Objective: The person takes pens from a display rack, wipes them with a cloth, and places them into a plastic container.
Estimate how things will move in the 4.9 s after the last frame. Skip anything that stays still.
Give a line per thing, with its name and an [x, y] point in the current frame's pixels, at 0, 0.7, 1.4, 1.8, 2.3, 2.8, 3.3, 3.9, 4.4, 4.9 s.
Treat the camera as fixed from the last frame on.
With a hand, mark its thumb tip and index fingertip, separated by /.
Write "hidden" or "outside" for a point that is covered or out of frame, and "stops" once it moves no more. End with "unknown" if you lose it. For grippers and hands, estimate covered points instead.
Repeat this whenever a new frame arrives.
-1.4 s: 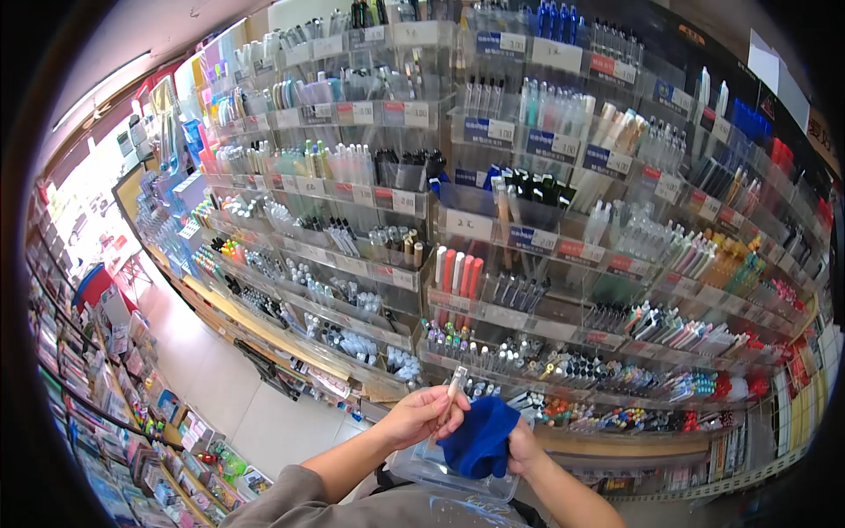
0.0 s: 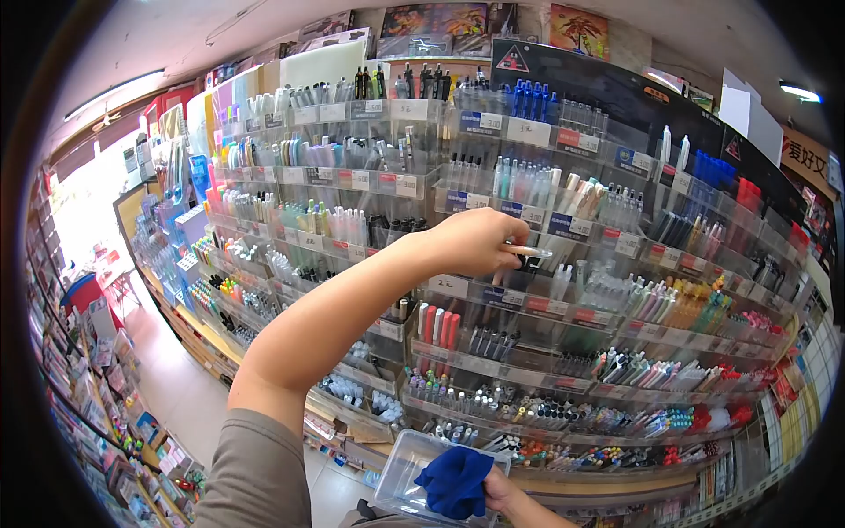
blue cloth: [456, 482] [460, 470] [445, 476] [440, 477] [443, 479] [446, 476] [465, 463] stops
bunch of beige and white pens: [520, 249] [446, 200] [414, 417] [420, 422] [424, 424] [414, 420] [441, 451] [438, 454] [440, 455] [448, 463]
left hand: [516, 266]/[509, 249] [426, 176]/[424, 168] [414, 410]/[409, 407] [426, 423]/[422, 419] [429, 420]/[430, 418] [428, 426]/[429, 423] [443, 460]/[443, 452] [442, 463]/[450, 454] [445, 462]/[444, 461] [446, 471]/[446, 466]
right hand: [463, 459]/[443, 461] [481, 448]/[452, 444] [440, 465]/[430, 465] [440, 461]/[432, 461] [448, 461]/[439, 457] [448, 469]/[443, 460] [470, 437]/[463, 433] [472, 442]/[464, 440] [468, 444]/[461, 443] [462, 450]/[455, 449]

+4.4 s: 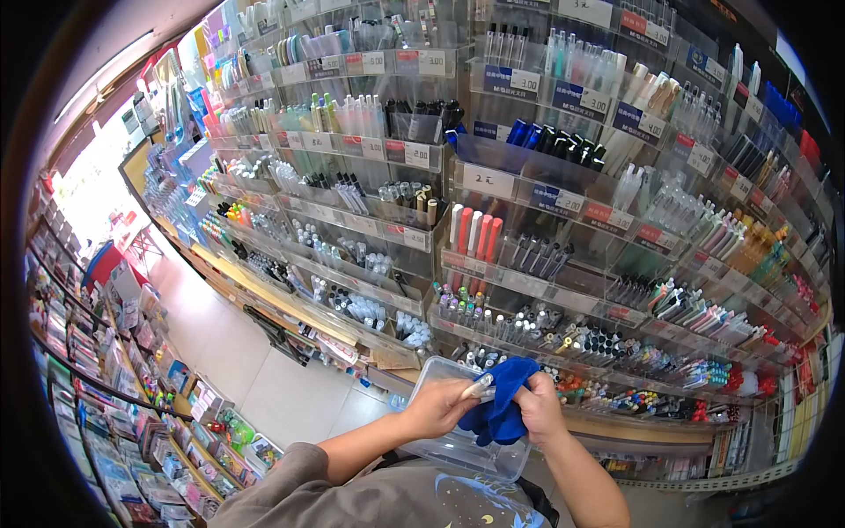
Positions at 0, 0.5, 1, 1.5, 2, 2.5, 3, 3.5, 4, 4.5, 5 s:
blue cloth: [502, 401] [502, 402] [506, 401] [498, 400] [506, 392] [571, 387] [566, 403] [552, 409] [549, 416] [538, 399] [479, 410]
clear plastic container: [469, 421] [468, 421] [468, 420] [466, 420] [467, 420] [468, 425] [470, 434] [476, 431] [479, 435] [471, 426] [467, 425]
bunch of beige and white pens: [471, 392] [480, 401] [481, 399] [470, 405] [477, 402] [471, 422] [449, 443] stops
bunch of black pens: [560, 143] [560, 143] [560, 143] [560, 143] [560, 143] [560, 143] [560, 143] [575, 151] [591, 159] [527, 140] [499, 410]
left hand: [477, 401]/[476, 399] [477, 411]/[477, 405] [486, 413]/[481, 411] [486, 417]/[478, 420] [481, 418]/[475, 429] [457, 437]/[459, 424] [565, 218]/[588, 192] [584, 170]/[600, 158] [592, 160]/[595, 145] [486, 50]/[490, 43] [510, 356]/[502, 352]
right hand: [504, 382]/[496, 379] [497, 388]/[489, 385] [508, 380]/[499, 377] [501, 385]/[498, 385] [522, 371]/[517, 367] [652, 358]/[575, 347] [622, 372]/[555, 357] [570, 387]/[541, 373] [630, 399]/[538, 379] [583, 369]/[514, 364] [497, 379]/[480, 373]

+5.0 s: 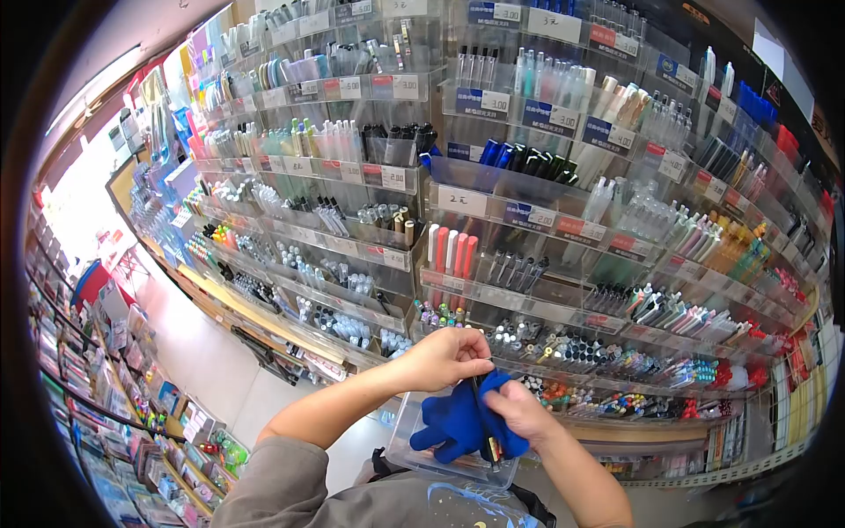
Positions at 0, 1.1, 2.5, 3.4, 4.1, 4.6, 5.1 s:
blue cloth: [465, 421] [464, 442] [490, 393] [492, 405] [490, 412] [489, 413] [485, 406]
bunch of black pens: [485, 420] [461, 399] [455, 386] [472, 410] [475, 401] [474, 404] [468, 386]
left hand: [491, 368]/[483, 364] [457, 359]/[453, 356] [462, 400]/[472, 399] [478, 418]/[477, 415] [472, 408]/[482, 404] [469, 408]/[474, 402] [459, 399]/[456, 398]
right hand: [480, 391]/[464, 386] [468, 428]/[452, 417] [467, 404]/[470, 390] [499, 371]/[498, 383] [501, 367]/[508, 394] [500, 368]/[506, 390] [488, 403]/[488, 372]

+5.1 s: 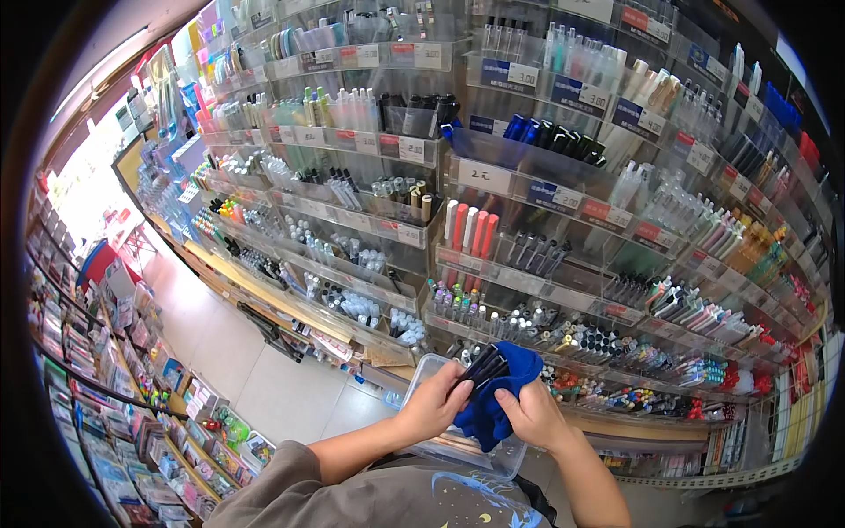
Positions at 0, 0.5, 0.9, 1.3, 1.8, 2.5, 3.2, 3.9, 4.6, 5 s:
blue cloth: [496, 395] [496, 401] [494, 402] [512, 392] [509, 389] [489, 400] [537, 389] [529, 414] [502, 421] [502, 421]
bunch of black pens: [479, 372] [479, 380] [476, 372] [473, 376] [477, 379] [490, 413] [474, 434] [438, 439] stops
left hand: [470, 386]/[466, 384] [477, 396]/[471, 392] [474, 386]/[471, 388] [468, 386]/[474, 388] [472, 384]/[480, 390] [490, 430]/[487, 419] [455, 441]/[459, 427] [507, 274]/[506, 262] [577, 149]/[576, 129] [554, 152]/[572, 130]
right hand: [500, 391]/[502, 359] [506, 369]/[506, 375] [489, 380]/[496, 374] [521, 361]/[523, 357] [508, 377]/[512, 359] [503, 375]/[490, 394] [571, 404]/[566, 359] [553, 376]/[522, 375] [536, 369]/[479, 378] [524, 377]/[476, 385]

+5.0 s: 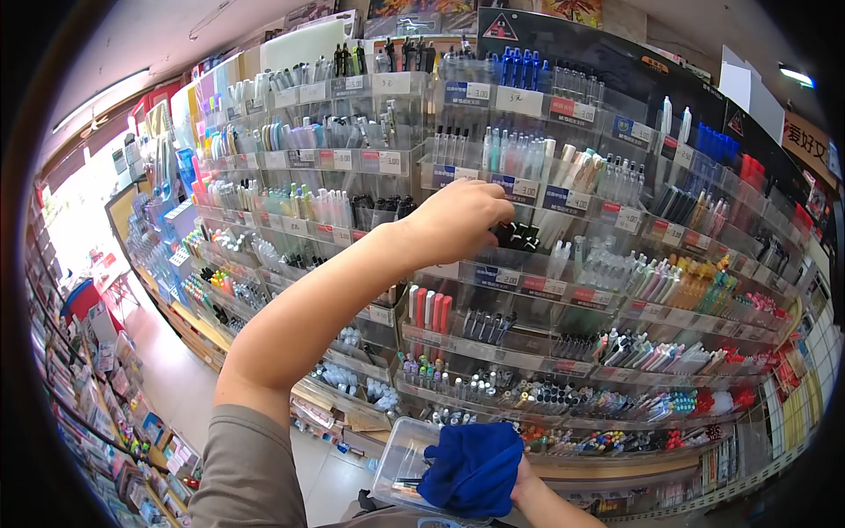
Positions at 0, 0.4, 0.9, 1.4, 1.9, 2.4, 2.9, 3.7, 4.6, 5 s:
blue cloth: [471, 469] [469, 470] [468, 471] [464, 472] [463, 473] [463, 473] [465, 473] [458, 454] [448, 465] [452, 472]
bunch of black pens: [507, 234] [504, 230] [506, 232] [500, 234] [497, 231] [499, 235] [484, 220] [468, 454] [446, 452] [433, 428]
left hand: [491, 240]/[505, 221] [495, 240]/[510, 217] [495, 237]/[507, 222] [492, 237]/[504, 223] [491, 238]/[498, 222] [491, 239]/[494, 224] [490, 212]/[496, 201] [459, 417]/[464, 410] [436, 418]/[442, 411] [423, 393]/[429, 380]
right hand: [487, 430]/[445, 439] [480, 432]/[440, 442] [478, 433]/[438, 443] [482, 434]/[442, 445] [480, 436]/[440, 446] [472, 436]/[435, 448] [474, 439]/[440, 446] [468, 424]/[442, 425] [445, 452]/[437, 453] [452, 469]/[438, 453]

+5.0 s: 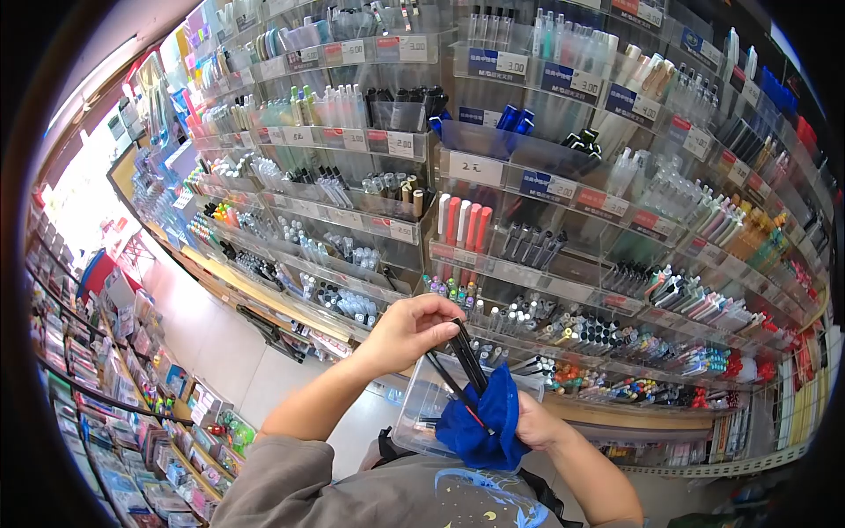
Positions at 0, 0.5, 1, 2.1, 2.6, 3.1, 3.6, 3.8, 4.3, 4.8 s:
blue cloth: [483, 422] [484, 423] [516, 382] [534, 378] [531, 386] [504, 401] [614, 377] [586, 383] [557, 388] [552, 404]
bunch of black pens: [463, 370] [452, 355] [482, 389] [483, 398] [486, 406] [476, 396] [473, 427] [472, 431] [457, 441] [457, 441]
left hand: [454, 327]/[461, 312] [476, 365]/[491, 376] [491, 412]/[492, 423] [480, 421]/[481, 429] [482, 421]/[486, 410] [474, 413]/[483, 395] [458, 435]/[454, 419] [450, 439]/[454, 417] [495, 325]/[494, 310] [579, 157]/[602, 139]
right hand: [483, 420]/[468, 399] [474, 415]/[464, 391] [484, 420]/[484, 387] [557, 341]/[549, 337] [548, 349]/[541, 348] [516, 375]/[505, 368] [689, 334]/[661, 320] [653, 334]/[618, 331] [614, 345]/[563, 338] [602, 362]/[541, 351]

